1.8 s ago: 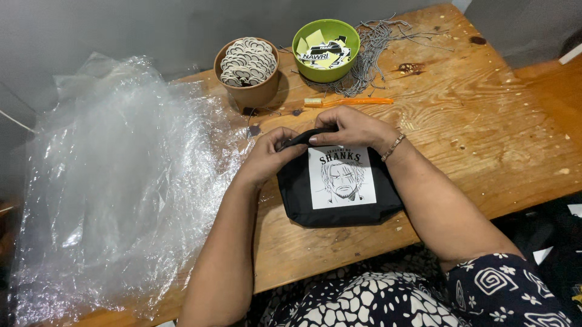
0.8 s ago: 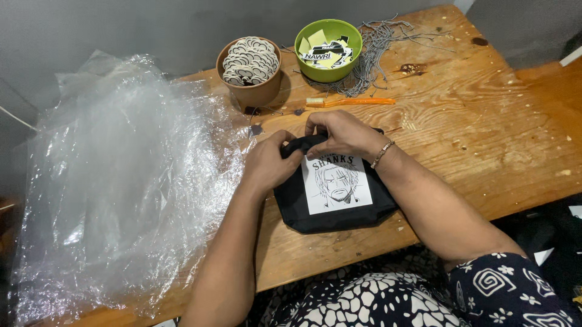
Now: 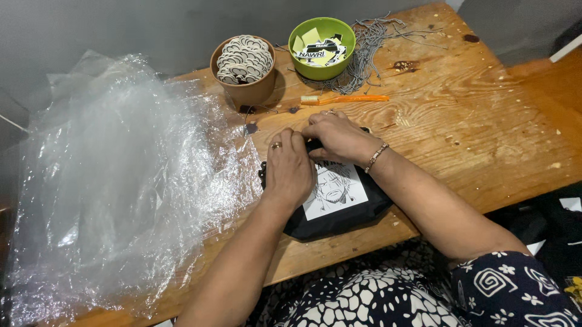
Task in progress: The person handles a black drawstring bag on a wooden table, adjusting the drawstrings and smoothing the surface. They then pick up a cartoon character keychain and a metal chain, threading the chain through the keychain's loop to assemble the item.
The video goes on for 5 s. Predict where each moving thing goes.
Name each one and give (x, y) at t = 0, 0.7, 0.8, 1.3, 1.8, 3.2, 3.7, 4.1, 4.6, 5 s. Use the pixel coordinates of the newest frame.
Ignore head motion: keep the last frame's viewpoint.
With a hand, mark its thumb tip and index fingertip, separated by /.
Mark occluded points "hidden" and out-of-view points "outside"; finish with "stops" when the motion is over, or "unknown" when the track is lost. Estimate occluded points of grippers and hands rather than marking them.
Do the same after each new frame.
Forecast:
left hand: (307, 160)/(300, 141) (309, 153)/(306, 146) (316, 162)/(310, 141) (327, 171)/(314, 138) (327, 179)/(314, 138) (347, 188)/(315, 137) (340, 189)/(314, 140) (357, 147)/(334, 127) (306, 136)/(315, 121) (353, 159)/(339, 127)
right hand: (311, 156)/(307, 143) (306, 185)/(321, 141) (309, 181)/(322, 141) (319, 173)/(326, 141) (300, 194)/(308, 147) (337, 153)/(352, 118) (334, 162)/(342, 129) (352, 165)/(341, 129) (282, 101)/(289, 99) (242, 84)/(251, 65)

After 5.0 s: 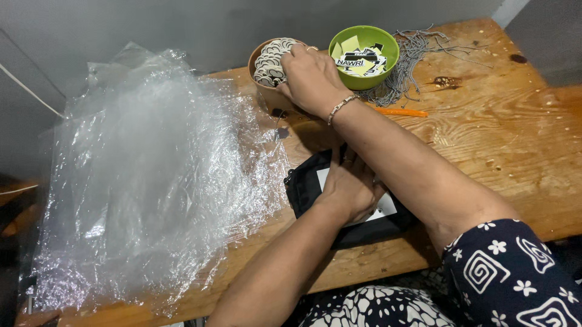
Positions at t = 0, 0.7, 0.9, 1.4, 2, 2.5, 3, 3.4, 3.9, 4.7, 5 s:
cartoon skull-and-crossbones keychain: hidden (273, 76) (274, 76) (274, 76) (289, 55) (370, 159) (362, 164) stops
left hand: (385, 177)/(373, 142) (387, 182)/(348, 150) (387, 184)/(350, 153) (384, 180)/(352, 149) (391, 181)/(351, 149) (325, 131)/(339, 133) (355, 153)/(350, 140) (356, 154)/(351, 140) stops
right hand: (280, 89)/(291, 71) (293, 66)/(298, 64) (286, 71)/(299, 72) (289, 72)/(297, 66) (313, 38)/(313, 35) (380, 140)/(377, 135) (377, 108)/(370, 104) (357, 102)/(358, 103) (362, 104)/(362, 103) (372, 98)/(374, 101) (373, 91)/(383, 97)

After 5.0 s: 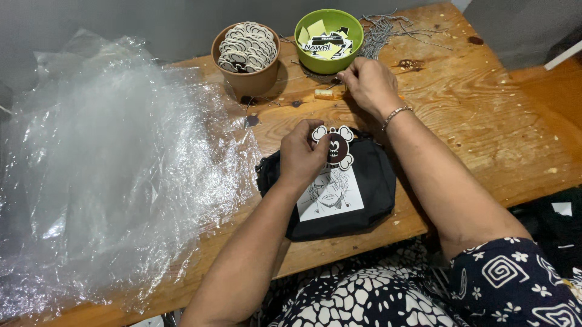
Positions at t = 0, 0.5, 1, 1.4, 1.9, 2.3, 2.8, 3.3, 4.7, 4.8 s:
metal ball chain: (339, 80) (348, 71) (352, 71) (350, 103) (341, 113) (334, 129) (334, 130) (336, 130) (336, 138) (336, 138)
left hand: (328, 136)/(323, 125) (322, 142)/(323, 121) (321, 133)/(322, 127) (326, 133)/(327, 124) (328, 138)/(326, 131) (330, 137)/(332, 129) (327, 133)/(329, 123) (330, 133)/(336, 121) (336, 140)/(336, 138) (337, 139)/(337, 136)
right hand: (339, 73)/(350, 79) (351, 68)/(349, 54) (354, 63)/(350, 61) (352, 106)/(347, 105) (345, 117)/(340, 113) (336, 137)/(338, 135) (333, 131)/(344, 131) (337, 131)/(345, 131) (338, 141)/(338, 132) (339, 140)/(339, 131)

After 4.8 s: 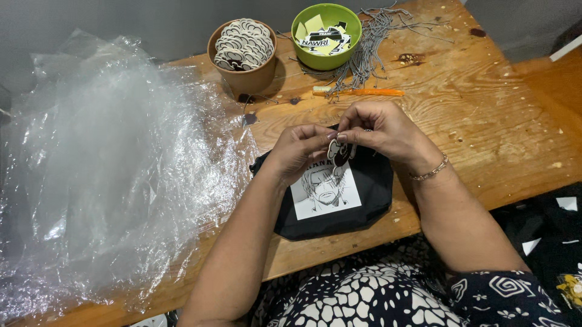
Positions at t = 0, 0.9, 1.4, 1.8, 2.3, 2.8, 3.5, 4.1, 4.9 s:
cartoon skull-and-crossbones keychain: (340, 152) (337, 150) (335, 151) (334, 154) (331, 151) (328, 143) (329, 144) (333, 143) (336, 143)
metal ball chain: (335, 135) (332, 129) (330, 128) (323, 128) (325, 122) (339, 113) (331, 126) (334, 123) (336, 122)
left hand: (335, 137)/(336, 134) (332, 130)/(332, 131) (331, 127)/(329, 133) (313, 115)/(322, 129) (338, 141)/(330, 125) (326, 136)/(327, 123) (329, 133)/(325, 124) (329, 135)/(331, 123) (335, 135)/(334, 115)
right hand: (338, 138)/(338, 128) (336, 135)/(337, 124) (335, 134)/(335, 125) (332, 136)/(329, 132) (335, 129)/(333, 129) (343, 115)/(339, 112) (331, 127)/(331, 124) (332, 130)/(337, 127) (335, 124)/(335, 115)

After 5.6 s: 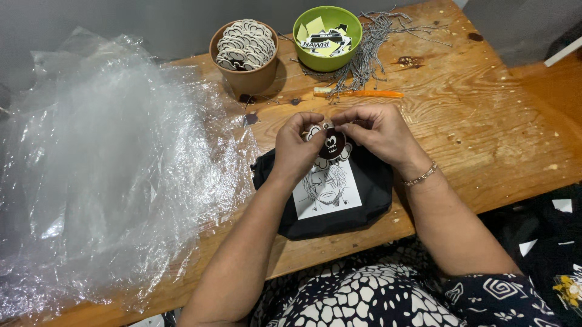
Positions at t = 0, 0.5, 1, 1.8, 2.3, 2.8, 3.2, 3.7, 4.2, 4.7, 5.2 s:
cartoon skull-and-crossbones keychain: (331, 144) (340, 145) (340, 145) (335, 136) (337, 139) (336, 139) (338, 141) (341, 142) (337, 149) (339, 156) (337, 155)
metal ball chain: (334, 125) (331, 125) (334, 122) (340, 127) (337, 126) (339, 128) (351, 126) (351, 123) (345, 128) (326, 130) (329, 130)
left hand: (323, 132)/(321, 117) (326, 134)/(334, 124) (330, 124)/(332, 127) (330, 133)/(323, 113) (333, 134)/(328, 117) (336, 136)/(337, 122) (333, 136)/(324, 94) (340, 135)/(329, 100) (331, 130)/(331, 129) (315, 120)/(321, 130) (330, 127)/(329, 121)
right hand: (341, 127)/(332, 117) (331, 127)/(328, 123) (335, 123)/(332, 121) (342, 130)/(344, 126) (337, 127)/(343, 125) (336, 128)/(343, 127) (335, 128)/(340, 122) (341, 131)/(342, 115) (337, 138)/(337, 123) (330, 138)/(329, 130) (331, 137)/(328, 131)

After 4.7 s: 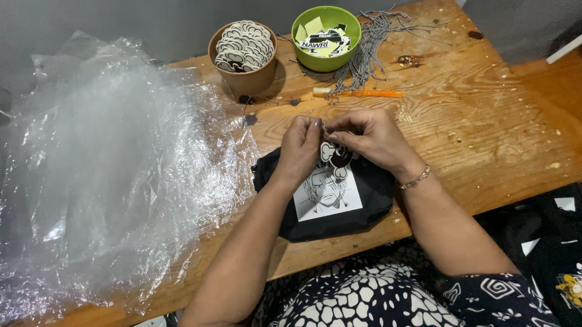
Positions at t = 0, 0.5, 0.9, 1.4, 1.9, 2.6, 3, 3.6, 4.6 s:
cartoon skull-and-crossbones keychain: (338, 156) (336, 156) (334, 152) (338, 157) (339, 169) (343, 175) (345, 175) (353, 182) (343, 173)
metal ball chain: (325, 130) (327, 130) (330, 123) (333, 127) (337, 135) (339, 141) (339, 143) (344, 153) (342, 148)
left hand: (314, 121)/(320, 130) (328, 127)/(328, 121) (325, 129)/(325, 121) (329, 133)/(330, 125) (339, 145)/(341, 145) (331, 134)/(332, 135) (330, 131)/(334, 137) (335, 148)/(327, 131) (341, 129)/(336, 130)
right hand: (329, 139)/(327, 130) (330, 138)/(327, 132) (342, 126)/(338, 120) (339, 121)/(337, 118) (337, 138)/(338, 142) (346, 141)/(341, 136) (348, 143)/(340, 138) (352, 156)/(352, 158) (344, 151)/(342, 152)

